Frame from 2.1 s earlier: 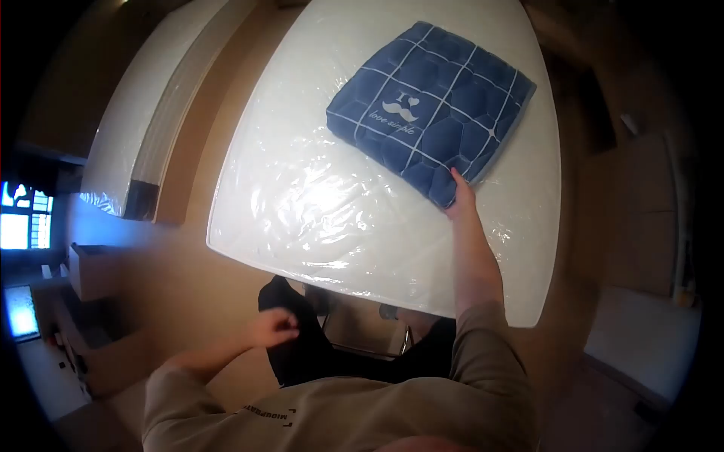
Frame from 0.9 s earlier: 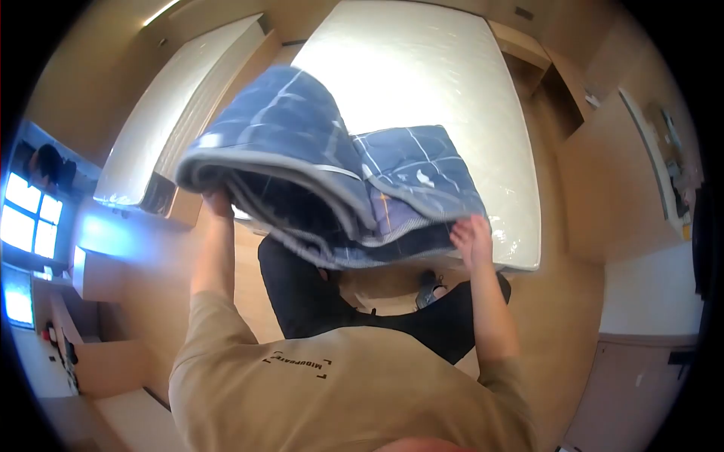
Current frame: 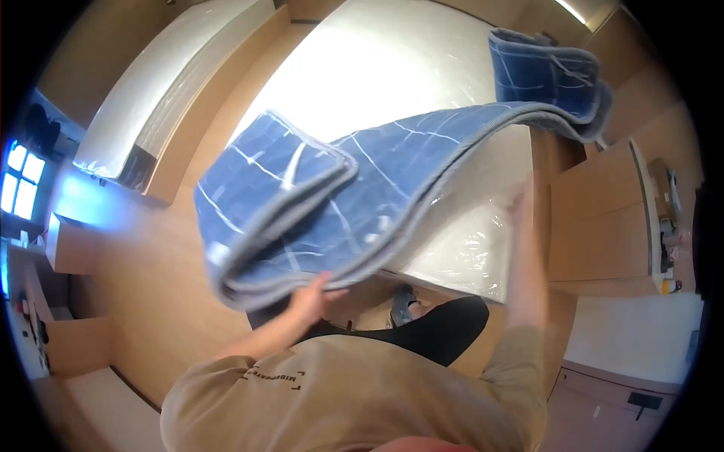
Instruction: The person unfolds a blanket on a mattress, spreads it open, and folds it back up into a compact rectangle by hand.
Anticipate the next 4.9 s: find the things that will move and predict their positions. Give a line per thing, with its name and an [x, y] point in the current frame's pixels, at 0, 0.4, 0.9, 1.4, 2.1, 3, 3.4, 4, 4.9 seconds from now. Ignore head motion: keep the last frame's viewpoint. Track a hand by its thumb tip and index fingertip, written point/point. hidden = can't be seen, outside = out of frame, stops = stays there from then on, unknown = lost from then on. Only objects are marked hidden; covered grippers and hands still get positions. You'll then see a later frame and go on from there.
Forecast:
blue checked quilted blanket: [368, 181] [379, 201] [341, 210] [319, 219] [356, 277] [350, 220] [328, 227] [308, 23] [331, 250]
left hand: [328, 273]/[328, 265] [335, 275]/[319, 239] [167, 244]/[175, 232] [209, 305]/[205, 291] [204, 326]/[188, 298] [210, 200]/[184, 185] [223, 336]/[246, 339] unknown
right hand: [531, 177]/[517, 177] [396, 269]/[389, 270] [386, 277]/[385, 275] [403, 242]/[405, 238] [434, 342]/[433, 334] [459, 311]/[447, 307] [483, 262]/[489, 277] [692, 203]/[682, 202] [522, 369]/[512, 366]

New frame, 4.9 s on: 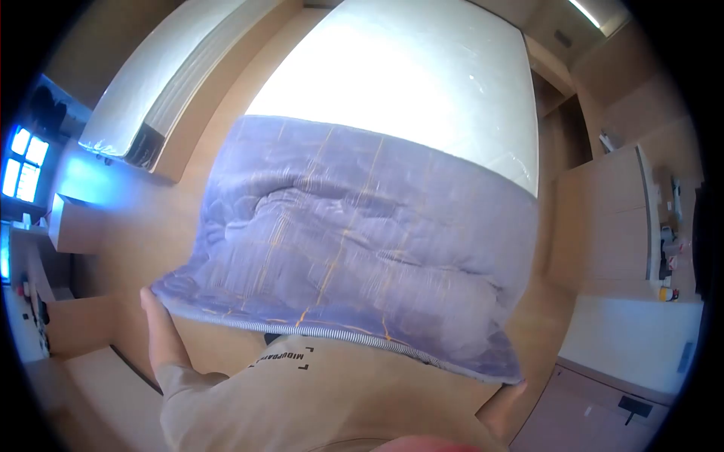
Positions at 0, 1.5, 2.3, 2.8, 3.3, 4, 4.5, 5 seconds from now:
blue checked quilted blanket: [356, 237] [346, 221] [379, 151] [369, 152] [325, 220] [315, 214] [330, 3] [326, 163]
left hand: [149, 281]/[154, 281] [143, 236]/[145, 237] [239, 139]/[234, 145] [246, 153]/[244, 154] [200, 230]/[211, 226] [193, 216]/[198, 216] [90, 39]/[92, 51] [153, 169]/[154, 171]
right hand: [524, 361]/[515, 357] [531, 363]/[523, 357] [519, 237]/[516, 247] [506, 234]/[502, 233] [504, 305]/[498, 303] [511, 298]/[504, 291] [667, 201]/[665, 200] [496, 245]/[497, 247]

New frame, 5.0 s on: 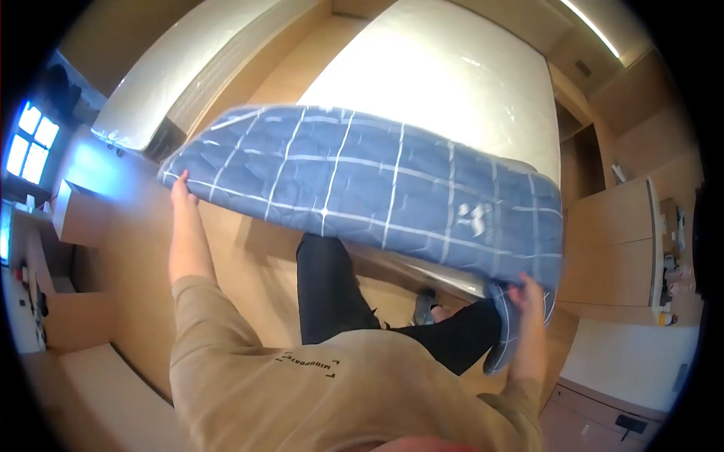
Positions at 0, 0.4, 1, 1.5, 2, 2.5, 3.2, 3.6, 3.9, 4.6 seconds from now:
blue checked quilted blanket: [379, 186] [390, 203] [476, 206] [451, 208] [450, 205] [458, 218] [480, 234] [523, 242] [434, 214] [421, 210]
left hand: [188, 170]/[187, 172] [168, 156]/[168, 160] [168, 156]/[161, 168] [376, 151]/[382, 141] [396, 142]/[390, 135] [391, 145]/[386, 140] [462, 254]/[461, 227] [460, 215]/[449, 208] [385, 185]/[387, 193] [441, 249]/[436, 255]
right hand: [522, 272]/[521, 274] [507, 304]/[527, 296] [611, 319]/[616, 314] [535, 215]/[534, 208] [543, 212]/[549, 210] [537, 228]/[547, 222] [555, 305]/[552, 301] [569, 269]/[573, 264] [515, 295]/[517, 290] [506, 275]/[497, 269]

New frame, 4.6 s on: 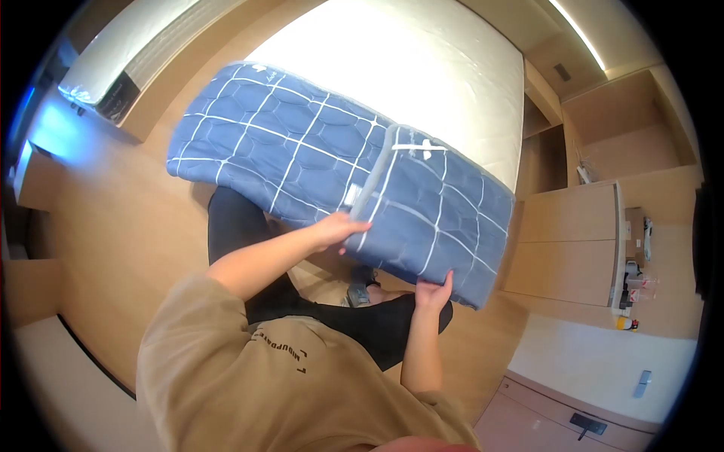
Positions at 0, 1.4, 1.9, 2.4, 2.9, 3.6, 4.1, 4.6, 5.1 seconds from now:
blue checked quilted blanket: [356, 181] [354, 177] [361, 193] [370, 194] [361, 193] [363, 202] [354, 195] stops
left hand: [368, 227]/[364, 233] [405, 173]/[401, 163] [393, 161]/[390, 167] [416, 158]/[409, 153] [417, 158]/[418, 161] [412, 154]/[409, 157] [436, 232]/[444, 203] unknown
right hand: [450, 269]/[440, 261] [438, 191]/[454, 179] [462, 287]/[458, 290] [497, 300]/[491, 290] [473, 289]/[468, 284] [486, 285]/[490, 283] [475, 245]/[496, 231] [450, 211]/[466, 192] [497, 229]/[512, 223]

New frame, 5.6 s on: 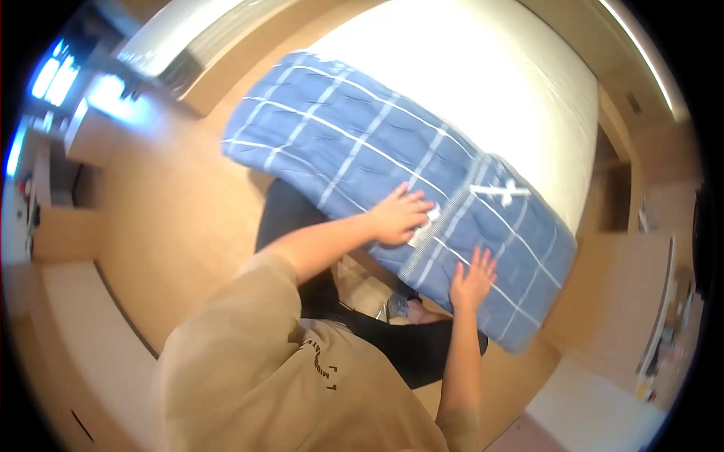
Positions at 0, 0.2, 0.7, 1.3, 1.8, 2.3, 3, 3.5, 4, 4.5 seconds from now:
blue checked quilted blanket: [407, 190] [410, 182] [410, 169] [404, 173] [432, 191] [431, 192] [434, 197] [436, 203] [422, 195] [416, 204]
left hand: [410, 233]/[424, 218] [263, 142]/[248, 129] [227, 134]/[240, 141] [232, 88]/[231, 71] [303, 206]/[318, 190] [291, 181]/[277, 149] [298, 156]/[283, 141] [304, 159]/[293, 126] [368, 238]/[374, 238] [297, 184]/[313, 192]
right hand: [461, 265]/[479, 249] [458, 269]/[478, 255] [432, 258]/[460, 238] [418, 241]/[439, 230] [415, 197]/[436, 198] [406, 206]/[411, 208] [446, 178]/[456, 183] [447, 171]/[473, 173] [469, 139]/[471, 147] [471, 146]/[488, 149]

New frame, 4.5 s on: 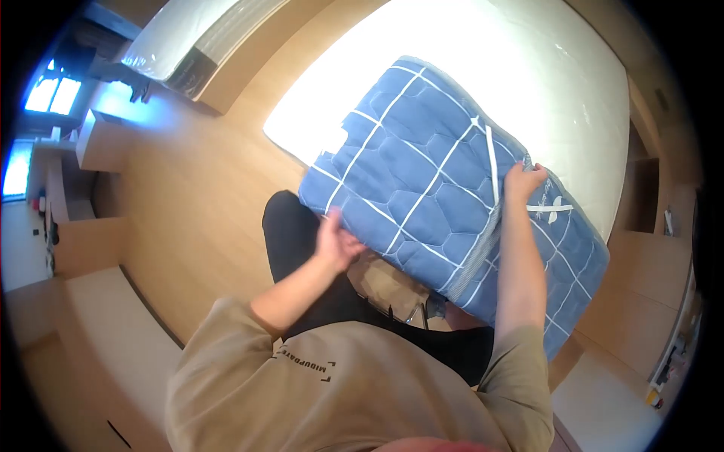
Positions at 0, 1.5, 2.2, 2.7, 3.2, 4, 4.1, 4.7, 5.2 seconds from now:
blue checked quilted blanket: [452, 203] [588, 307] [567, 298] [563, 288] [506, 240] [530, 249] [529, 252] [545, 279] [541, 271]
left hand: [340, 209]/[356, 214] [532, 381]/[555, 360] [488, 320]/[522, 304] [509, 304]/[504, 286] [419, 196]/[391, 160] [480, 266]/[500, 225] [487, 325]/[513, 288] [492, 345]/[522, 302] [566, 230]/[584, 211]
right hand: [520, 161]/[537, 164] [534, 345]/[532, 330] [551, 365]/[555, 357] [567, 347]/[558, 338] [581, 226]/[585, 219] [599, 259]/[609, 257] [586, 300]/[599, 309] [564, 305]/[557, 304] [566, 307]/[564, 301]

